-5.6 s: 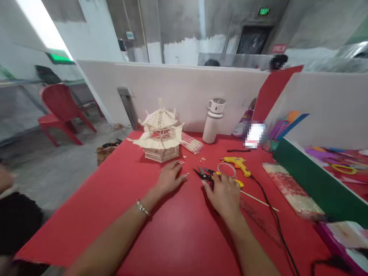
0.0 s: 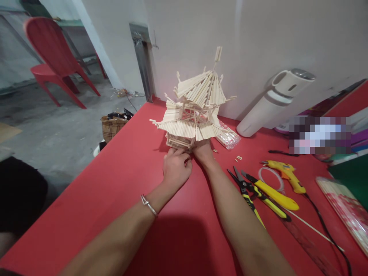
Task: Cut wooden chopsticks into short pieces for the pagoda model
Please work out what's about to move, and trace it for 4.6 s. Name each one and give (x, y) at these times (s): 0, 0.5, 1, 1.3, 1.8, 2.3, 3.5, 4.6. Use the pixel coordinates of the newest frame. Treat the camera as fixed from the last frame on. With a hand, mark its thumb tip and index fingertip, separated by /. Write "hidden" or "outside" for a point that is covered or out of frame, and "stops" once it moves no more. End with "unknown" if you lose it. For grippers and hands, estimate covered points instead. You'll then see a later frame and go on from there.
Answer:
yellow and black cutting pliers: (246, 194) (246, 194) (246, 194) (246, 194) (246, 194) (247, 189) (259, 192) (259, 192)
left hand: (188, 160)/(191, 163) (188, 161)/(191, 163) (187, 159)/(190, 159) (186, 160)/(190, 156) (185, 158)/(185, 160) (207, 171)/(206, 170) (201, 165)/(197, 154) (201, 165)/(198, 159)

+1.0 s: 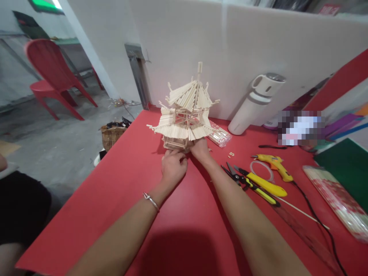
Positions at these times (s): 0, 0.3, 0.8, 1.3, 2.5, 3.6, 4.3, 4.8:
yellow and black cutting pliers: (237, 179) (237, 179) (237, 179) (240, 181) (255, 189) stops
left hand: (183, 158)/(187, 159) (183, 159)/(187, 156) (182, 158)/(182, 160) (203, 168)/(201, 167) (197, 163)/(193, 154) (197, 164)/(194, 158) (198, 162)/(196, 156) (223, 172)/(222, 165)
right hand: (189, 139)/(187, 140) (191, 159)/(192, 161) (216, 173)/(210, 167) (242, 190)/(243, 180) (239, 186)/(235, 181) (206, 155)/(204, 153) (201, 159)/(198, 158) (244, 180)/(237, 174)

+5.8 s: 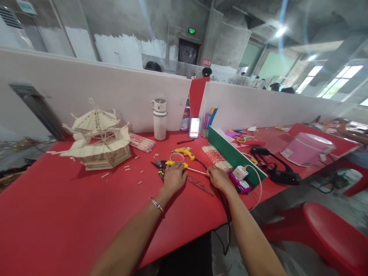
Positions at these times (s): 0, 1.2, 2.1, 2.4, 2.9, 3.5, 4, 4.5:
long wooden chopstick: (197, 172) (123, 188) (127, 186) (124, 186) (123, 187) (125, 183) (124, 179) (124, 176)
left hand: (185, 172)/(186, 166) (123, 176)/(123, 179) (125, 175)/(128, 176) (124, 174)/(126, 176) (124, 175)/(127, 176) (126, 176)/(130, 177) (126, 175)/(130, 177) (130, 178)/(133, 178)
right hand: (209, 174)/(208, 176) (127, 191)/(129, 197) (130, 187)/(132, 195) (127, 194)/(131, 199) (127, 197)/(131, 201) (128, 193)/(132, 196) (128, 194)/(132, 197) (129, 192)/(133, 194)

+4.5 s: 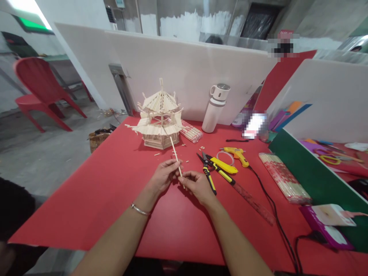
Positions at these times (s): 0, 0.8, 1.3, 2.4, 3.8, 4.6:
long wooden chopstick: (177, 161) (175, 162) (177, 156) (175, 155) (171, 153) (175, 153)
yellow and black cutting pliers: (207, 172) (207, 172) (208, 168) (217, 167) (195, 174) (199, 170)
left hand: (181, 163)/(181, 163) (177, 160)/(177, 159) (179, 162)/(176, 160) (172, 160)/(174, 158) (166, 159)/(168, 157) (167, 156)/(147, 143)
right hand: (179, 178)/(180, 179) (199, 167)/(196, 169) (203, 172)/(214, 164) (227, 157)/(211, 163) (198, 189)/(189, 179) (192, 187)/(190, 179)

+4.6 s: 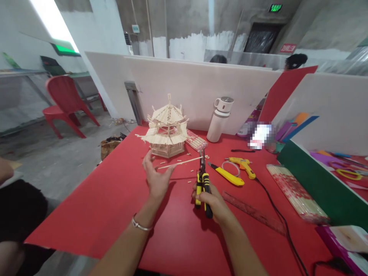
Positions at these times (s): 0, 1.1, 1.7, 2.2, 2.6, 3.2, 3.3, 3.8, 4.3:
long wooden chopstick: (181, 163) (164, 168) (160, 170) (159, 170) (156, 170) (156, 171) (155, 172) stops
yellow and black cutting pliers: (203, 181) (195, 186) (192, 187) (189, 189) (190, 190) (189, 191) (189, 191) (187, 189) (185, 188)
left hand: (174, 164)/(155, 152) (177, 165)/(177, 167) (177, 164)/(175, 168) (177, 165)/(175, 168) (178, 165)/(175, 167) (180, 167)/(179, 167) (180, 167)/(179, 168) (176, 166)/(176, 167) (177, 167)/(175, 167)
right hand: (197, 197)/(196, 189) (192, 205)/(188, 195) (187, 207)/(185, 192) (185, 209)/(182, 189) (190, 212)/(182, 190) (185, 212)/(181, 188) (183, 211)/(182, 189) (183, 212)/(180, 196) (178, 219)/(179, 182)

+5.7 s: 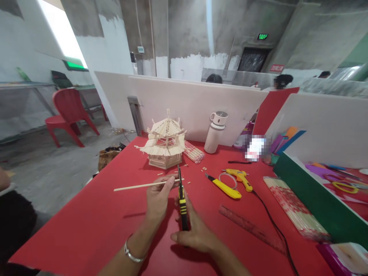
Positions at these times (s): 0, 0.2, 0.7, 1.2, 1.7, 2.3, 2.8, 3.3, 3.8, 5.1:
right hand: (174, 238)/(178, 193) (179, 235)/(178, 193) (185, 236)/(178, 193) (181, 235)/(178, 193) (187, 236)/(176, 198) (185, 234)/(177, 192) (187, 237)/(179, 191) (186, 237)/(179, 192) (186, 234)/(177, 195) (184, 232)/(176, 198)

